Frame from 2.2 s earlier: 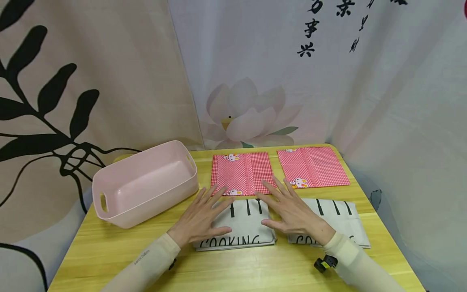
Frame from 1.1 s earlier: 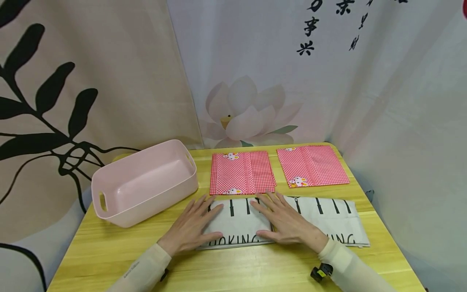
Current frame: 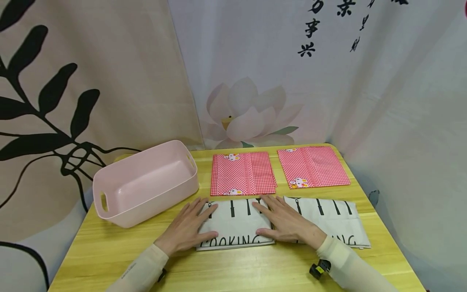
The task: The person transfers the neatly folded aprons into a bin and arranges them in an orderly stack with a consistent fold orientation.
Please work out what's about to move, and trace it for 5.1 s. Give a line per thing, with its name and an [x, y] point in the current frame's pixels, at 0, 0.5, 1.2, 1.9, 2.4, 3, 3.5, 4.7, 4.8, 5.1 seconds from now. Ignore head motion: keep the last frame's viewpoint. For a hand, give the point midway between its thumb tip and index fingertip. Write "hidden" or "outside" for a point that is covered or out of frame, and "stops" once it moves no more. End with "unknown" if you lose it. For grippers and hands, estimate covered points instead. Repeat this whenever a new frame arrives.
right hand: [250, 216] [249, 216] [250, 217] [251, 215] [253, 214] [254, 214] [253, 212] [254, 208] stops

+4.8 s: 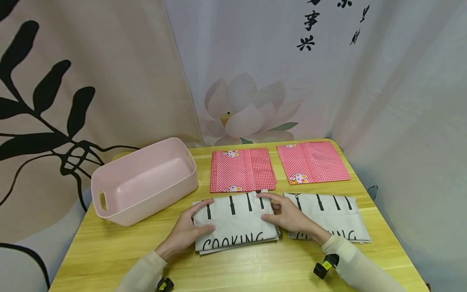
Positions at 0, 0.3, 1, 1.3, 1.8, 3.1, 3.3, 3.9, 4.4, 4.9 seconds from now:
folded white apron with COOKING print: [236, 221] [235, 220] [234, 212] [231, 207] [225, 196] [199, 185] [196, 185] [187, 183] [179, 179] [170, 177]
left hand: [211, 212] [210, 210] [208, 203] [205, 198] [195, 189] [167, 181] [164, 180] [155, 179] [147, 176] [138, 174]
right hand: [254, 206] [254, 204] [255, 195] [253, 189] [248, 179] [223, 165] [220, 164] [212, 162] [204, 158] [195, 155]

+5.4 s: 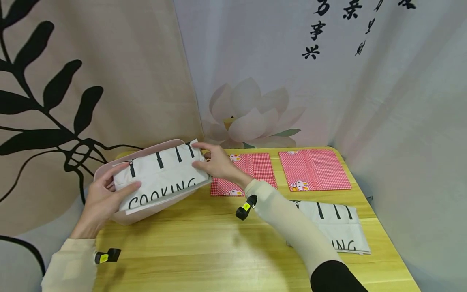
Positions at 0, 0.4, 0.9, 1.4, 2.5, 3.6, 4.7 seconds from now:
folded white apron with COOKING print: [163, 176] [155, 173] [149, 171] [147, 172] [145, 174] [152, 185] [152, 185]
left hand: [131, 173] [124, 170] [117, 171] [114, 172] [113, 172] [108, 170] [122, 170]
right hand: [188, 154] [181, 151] [174, 149] [171, 149] [168, 152] [163, 155] [166, 157]

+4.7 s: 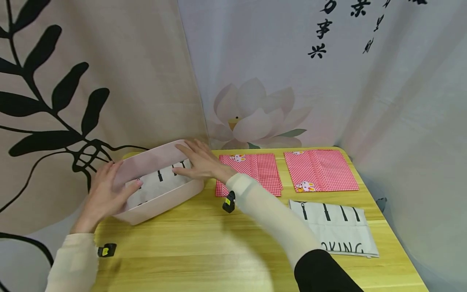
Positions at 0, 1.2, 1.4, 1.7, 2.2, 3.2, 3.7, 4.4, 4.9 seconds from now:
left hand: [128, 171] [150, 174] [158, 175] [168, 178] [182, 183] [208, 189] [219, 192] [236, 199] [246, 202]
right hand: [171, 157] [187, 167] [191, 168] [199, 171] [211, 178] [240, 192] [252, 198] [267, 202] [280, 205]

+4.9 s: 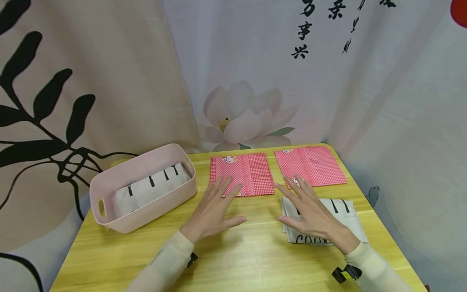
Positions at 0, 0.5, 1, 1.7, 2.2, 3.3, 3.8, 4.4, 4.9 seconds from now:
left hand: [240, 201] [249, 204] [260, 206] [281, 214] [294, 217] [299, 219] [298, 221] [296, 217] [297, 216]
right hand: [273, 201] [286, 203] [296, 209] [309, 213] [316, 212] [325, 210] [327, 211] stops

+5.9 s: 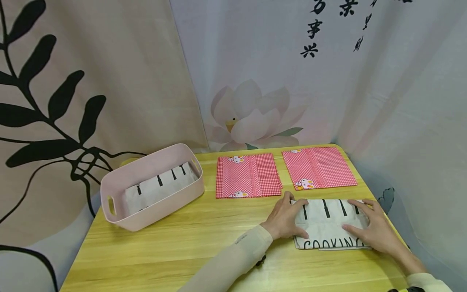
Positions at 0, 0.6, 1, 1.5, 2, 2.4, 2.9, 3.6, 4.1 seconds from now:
folded white apron with COOKING print: [331, 224] [326, 228] [324, 228] [318, 223] [313, 220] [308, 216] [298, 207] [286, 201] [279, 198]
left hand: [304, 218] [297, 216] [292, 210] [287, 204] [285, 209] [279, 206] [266, 196] [254, 192] [247, 189]
right hand: [340, 213] [338, 213] [338, 213] [334, 209] [328, 209] [324, 205] [315, 196] [303, 190] [298, 185]

